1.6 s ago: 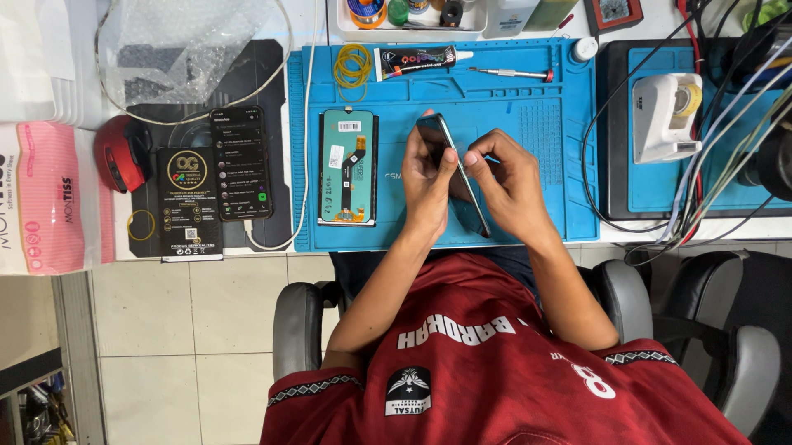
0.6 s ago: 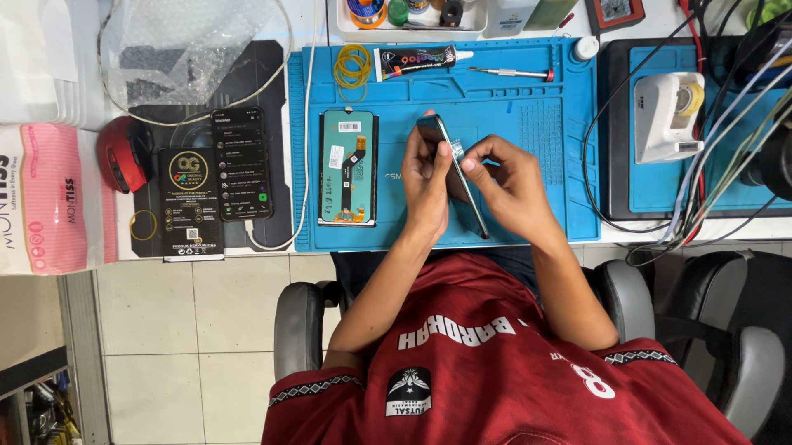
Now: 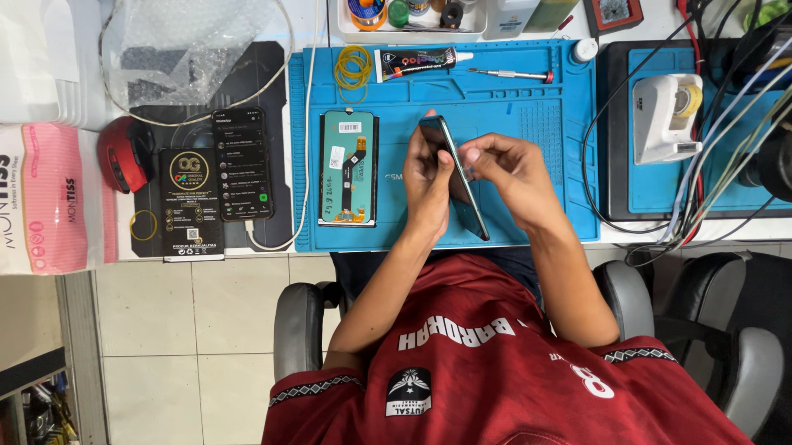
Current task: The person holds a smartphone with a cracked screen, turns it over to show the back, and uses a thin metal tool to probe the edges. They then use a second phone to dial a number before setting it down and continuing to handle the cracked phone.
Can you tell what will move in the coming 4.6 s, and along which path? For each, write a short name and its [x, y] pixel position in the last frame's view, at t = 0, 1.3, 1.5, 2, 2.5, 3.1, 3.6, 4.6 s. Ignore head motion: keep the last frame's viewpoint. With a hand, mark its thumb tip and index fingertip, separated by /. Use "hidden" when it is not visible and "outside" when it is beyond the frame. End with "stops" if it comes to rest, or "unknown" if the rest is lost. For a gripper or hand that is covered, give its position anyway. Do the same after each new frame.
cracked smartphone with mint green back: [462, 176] [461, 172] [459, 172] [462, 174] [462, 174] [453, 172] [453, 182] [465, 157]
left hand: [448, 151]/[431, 113] [471, 156]/[434, 109] [470, 155]/[434, 109] [459, 148]/[435, 110] [454, 145]/[439, 116] [442, 138]/[436, 117] [441, 137]/[435, 115] [479, 164]/[456, 91]
right hand: [469, 153]/[460, 151] [468, 146]/[469, 147] [466, 146]/[468, 149] [465, 149]/[466, 146] [473, 148]/[471, 137] [472, 218]/[470, 138] [457, 234]/[462, 182] [484, 193]/[465, 169]

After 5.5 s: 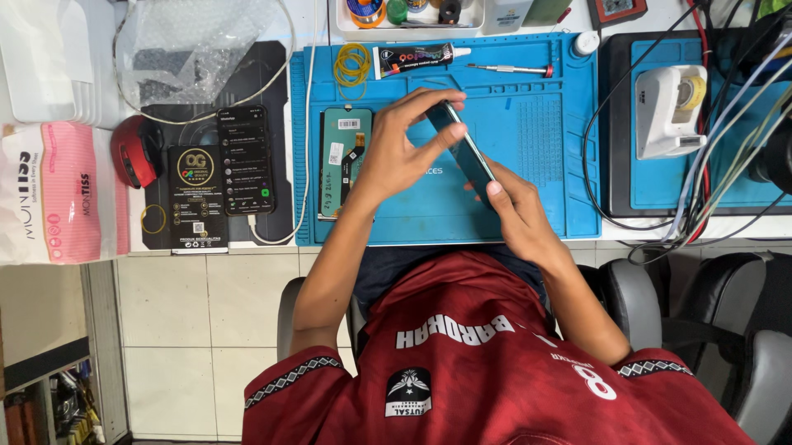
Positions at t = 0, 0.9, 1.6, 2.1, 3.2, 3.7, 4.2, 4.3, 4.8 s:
left hand: [467, 130]/[466, 94] [367, 133]/[343, 90] [245, 199]/[217, 154] [237, 139]/[236, 113] [212, 152]/[228, 126] [212, 155]/[226, 124] [226, 162]/[200, 113] [230, 164]/[200, 115] [250, 194]/[208, 128]

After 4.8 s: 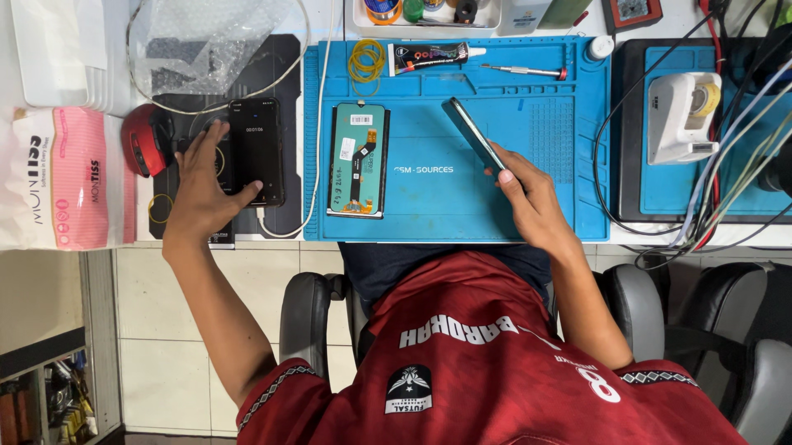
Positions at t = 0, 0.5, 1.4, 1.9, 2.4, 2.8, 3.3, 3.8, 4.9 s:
left hand: [257, 187]/[218, 120] [250, 179]/[215, 121] [251, 180]/[215, 118] [237, 185]/[216, 124] [244, 189]/[218, 126] [242, 177]/[214, 122] [255, 188]/[219, 123] [257, 165]/[252, 131] [244, 167]/[251, 147]

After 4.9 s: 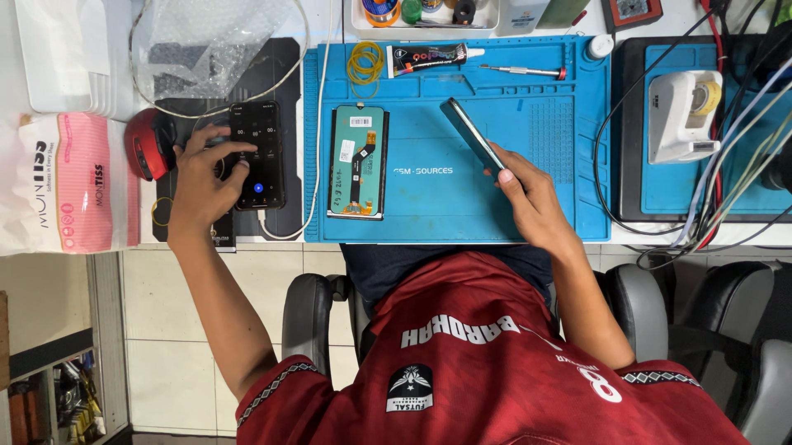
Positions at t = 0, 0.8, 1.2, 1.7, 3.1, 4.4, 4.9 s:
cracked smartphone with mint green back: [479, 141] [478, 164] [456, 165] [518, 163] [482, 183] stops
right hand: [499, 170]/[486, 141] [464, 214]/[489, 132] [457, 208]/[474, 132] [539, 142]/[535, 127] [507, 132]/[459, 138] stops

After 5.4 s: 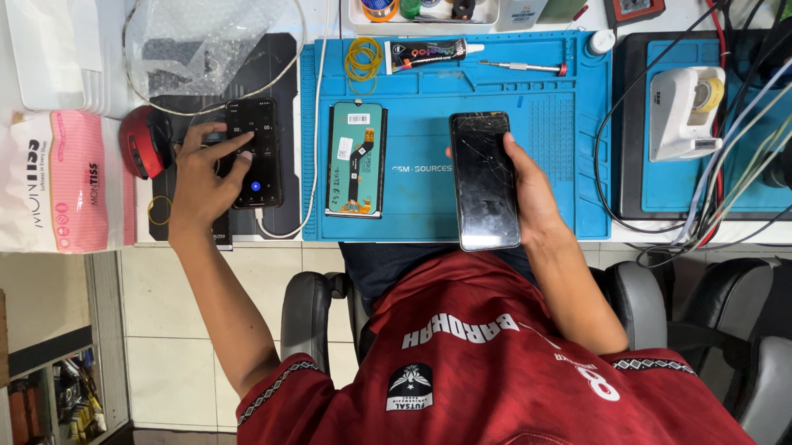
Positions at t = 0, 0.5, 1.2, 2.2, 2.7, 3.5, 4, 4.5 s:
cracked smartphone with mint green back: [485, 182] [484, 182] [484, 182] [490, 181] [488, 179] [491, 168] [468, 157] [489, 149]
black smartphone with lit screen: [254, 153] [254, 153] [254, 153] [234, 128] [153, 13] [178, 11] [167, 27] [167, 27]
left hand: [247, 157]/[249, 134] [247, 156]/[248, 125] [259, 190]/[207, 110] [261, 138]/[164, 88] [181, 8]/outside [197, 22]/outside [443, 123]/[427, 80] [456, 187]/[443, 140]
right hand: [507, 134]/[462, 137] [505, 134]/[459, 139] [504, 134]/[459, 140] [511, 132]/[467, 135] [510, 132]/[465, 134] [521, 120]/[470, 121] [472, 166]/[463, 112] [539, 112]/[548, 75]

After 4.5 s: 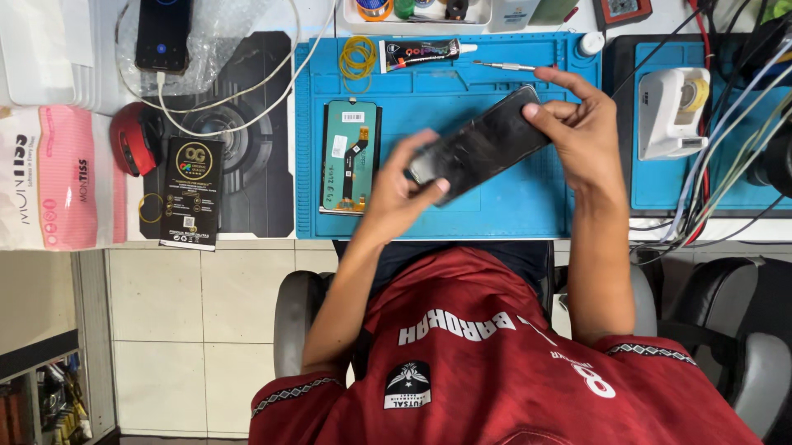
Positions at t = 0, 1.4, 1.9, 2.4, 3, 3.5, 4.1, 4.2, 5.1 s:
cracked smartphone with mint green back: [480, 146] [461, 122] [474, 119] [468, 140] [477, 137] [489, 148] [480, 163] stops
left hand: [448, 183]/[434, 137] [441, 116]/[458, 120] [470, 132]/[433, 83] [431, 124]/[470, 129] [465, 151]/[467, 119] [469, 169]/[483, 125] [470, 176]/[484, 153] stops
right hand: [528, 109]/[537, 73] [472, 163]/[495, 118] [479, 159]/[501, 125] [465, 160]/[500, 119] [475, 164]/[486, 135] [520, 139]/[526, 108] [580, 36]/[583, 21] [583, 34]/[583, 28] [505, 150]/[499, 142]

